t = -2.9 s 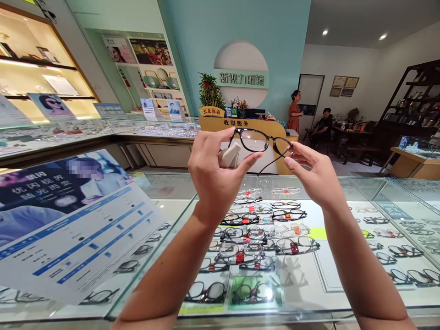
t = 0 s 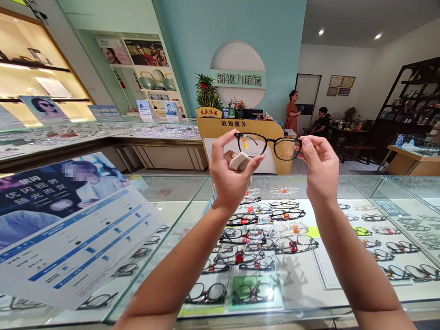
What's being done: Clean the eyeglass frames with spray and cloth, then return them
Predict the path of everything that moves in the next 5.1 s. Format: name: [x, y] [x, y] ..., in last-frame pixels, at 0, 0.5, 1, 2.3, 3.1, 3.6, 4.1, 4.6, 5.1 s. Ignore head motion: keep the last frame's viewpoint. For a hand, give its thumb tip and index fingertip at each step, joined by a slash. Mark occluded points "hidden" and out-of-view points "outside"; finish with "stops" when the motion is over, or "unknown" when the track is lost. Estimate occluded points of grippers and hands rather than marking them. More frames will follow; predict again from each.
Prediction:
black-framed eyeglasses: [269, 145] [269, 145] [271, 145] [266, 145] [261, 139] [269, 167] [266, 169] [276, 171] [257, 182]
beige cleaning cloth: [239, 161] [238, 162] [239, 161] [231, 159] [238, 173] [237, 186] [237, 184] [247, 166] [240, 172]
left hand: [267, 160]/[236, 132] [263, 159]/[235, 130] [267, 163]/[237, 132] [258, 155]/[230, 140] [248, 143]/[242, 137] [259, 151]/[258, 169] [256, 149]/[262, 160] [270, 182]/[261, 147] [260, 157]/[259, 173]
right hand: [302, 137]/[298, 139] [303, 137]/[297, 138] [305, 136]/[298, 138] [298, 137]/[295, 148] [299, 143]/[291, 140] [266, 172]/[260, 154] [268, 172]/[260, 156] [277, 167]/[281, 173] [268, 179]/[261, 178]

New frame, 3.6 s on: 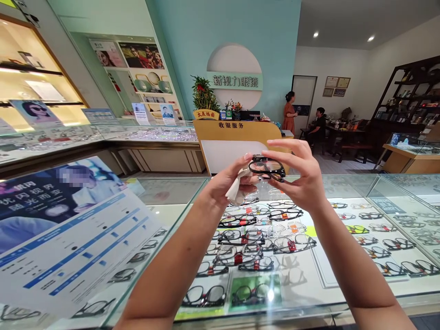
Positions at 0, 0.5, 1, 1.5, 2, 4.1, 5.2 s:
black-framed eyeglasses: [265, 168] [263, 169] [273, 172] [255, 184] [264, 169] hidden [281, 206]
clear-framed eyeglasses: [278, 192] [278, 192] [278, 192] [278, 192] [278, 192] [252, 192] [262, 200]
beige cleaning cloth: [234, 187] [234, 185] [244, 167] [237, 173] [232, 177] [241, 216] [248, 209]
left hand: [255, 152]/[255, 170] [253, 151]/[259, 161] [267, 182]/[258, 148] [257, 158]/[256, 174] [253, 157]/[245, 162] [260, 199]/[256, 205] [265, 210]/[259, 214]
right hand: [262, 173]/[256, 156] [265, 172]/[257, 157] [274, 168]/[277, 174] [264, 179]/[258, 179] [271, 167]/[269, 168] [271, 201]/[259, 187] [265, 207]/[264, 211]

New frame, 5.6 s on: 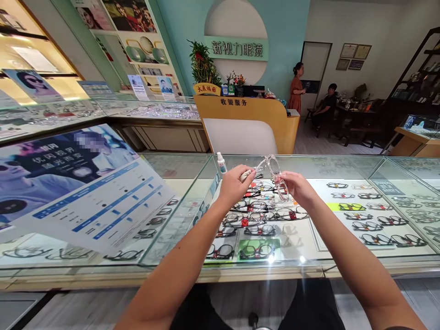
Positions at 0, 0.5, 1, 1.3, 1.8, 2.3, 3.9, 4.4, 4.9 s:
clear-framed eyeglasses: [272, 171] [273, 170] [280, 166] [287, 163] [293, 158] [303, 155] [303, 155] [291, 160] [288, 163]
beige cleaning cloth: [246, 174] [237, 170] [239, 172] [240, 173] [243, 175] [206, 169] [207, 182] stops
small white spray bottle: [222, 163] [222, 163] [222, 163] [222, 163] [222, 163] [222, 163] [225, 151] [251, 182] [243, 182]
left hand: [254, 172]/[254, 176] [246, 165]/[242, 170] [269, 189]/[274, 180] [267, 185]/[270, 179] [252, 172]/[247, 164] [214, 169]/[213, 171] [235, 162]/[224, 159] [244, 173]/[254, 188] [223, 154]/[242, 191]
right hand: [278, 175]/[279, 181] [283, 169]/[283, 175] [284, 167]/[284, 171] [287, 164]/[285, 167] [295, 159]/[293, 162] [304, 154]/[302, 157] [306, 155]/[303, 159] [293, 162]/[294, 167] [287, 167]/[288, 170]

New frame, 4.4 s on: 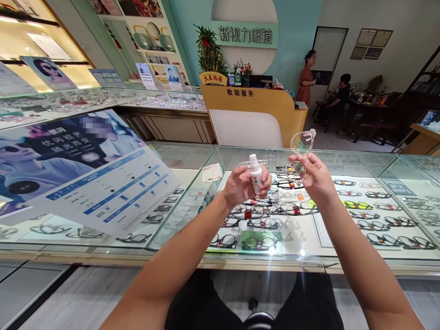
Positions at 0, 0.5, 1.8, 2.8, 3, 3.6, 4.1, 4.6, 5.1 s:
clear-framed eyeglasses: [299, 153] [295, 157] [281, 166] [288, 163] [288, 164] [288, 163] [288, 163] [288, 163] [298, 158]
small white spray bottle: [256, 174] [246, 174] [265, 182] [203, 158] [217, 155] [226, 159] stops
left hand: [249, 165]/[259, 181] [228, 145]/[246, 184] [276, 183]/[264, 184] [214, 155]/[209, 158] [227, 159]/[221, 158] [228, 159]/[223, 156] [208, 162]/[209, 164] [215, 173]/[214, 171] [197, 141]/[193, 145]
right hand: [301, 155]/[301, 161] [295, 161]/[295, 165] [280, 169]/[281, 175] [287, 162]/[291, 170] [287, 163]/[291, 170] [286, 164]/[289, 170] [289, 163]/[290, 169] [288, 164]/[291, 170] [297, 157]/[298, 162]

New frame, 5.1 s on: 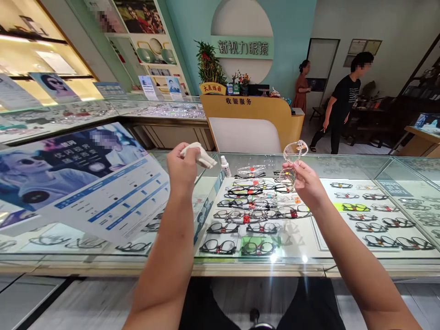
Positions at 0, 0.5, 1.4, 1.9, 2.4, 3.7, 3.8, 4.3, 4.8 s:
clear-framed eyeglasses: [292, 162] [283, 168] [274, 169] [278, 169] [278, 170] [277, 170] [276, 170] [273, 167] [265, 175]
beige cleaning cloth: [200, 155] [269, 182] [272, 190] [273, 187] [274, 188] [267, 190] [267, 190] [256, 177] [259, 179]
left hand: [197, 149]/[193, 153] [272, 178]/[260, 182] [283, 195]/[276, 194] [285, 192]/[279, 187] [286, 199]/[279, 192] [283, 185]/[275, 182] [277, 179]/[275, 186] [255, 159]/[264, 168] [264, 171]/[266, 175]
right hand: [291, 162]/[293, 167] [283, 170]/[285, 175] [277, 174]/[274, 177] [280, 171]/[278, 174] [280, 171]/[278, 175] [276, 172]/[274, 178] [275, 174]/[274, 179] [278, 173]/[281, 182] [267, 184]/[272, 192]

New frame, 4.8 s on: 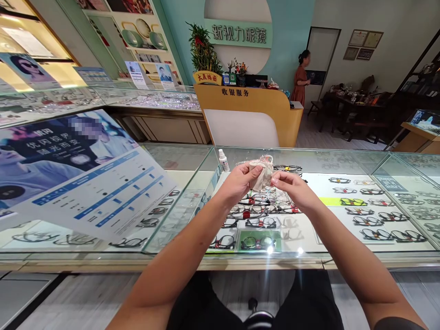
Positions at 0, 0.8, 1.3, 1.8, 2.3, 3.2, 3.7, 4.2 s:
clear-framed eyeglasses: [266, 170] [266, 169] [263, 171] [288, 163] [290, 161] [278, 186] [279, 189] [282, 179]
beige cleaning cloth: [262, 173] [262, 169] [257, 175] [202, 160] [205, 186] stops
left hand: [265, 165]/[267, 170] [271, 174]/[270, 165] [259, 158]/[261, 169] [198, 148]/[201, 149] [205, 157]/[202, 156] [280, 200]/[267, 174] [280, 203]/[273, 179] [273, 189]/[254, 167]
right hand: [270, 179]/[274, 187] [273, 177]/[273, 186] [265, 184]/[264, 190] [290, 163]/[286, 169] [292, 162]/[289, 167] [293, 194]/[296, 197] [291, 197]/[295, 200] [308, 171]/[293, 172]

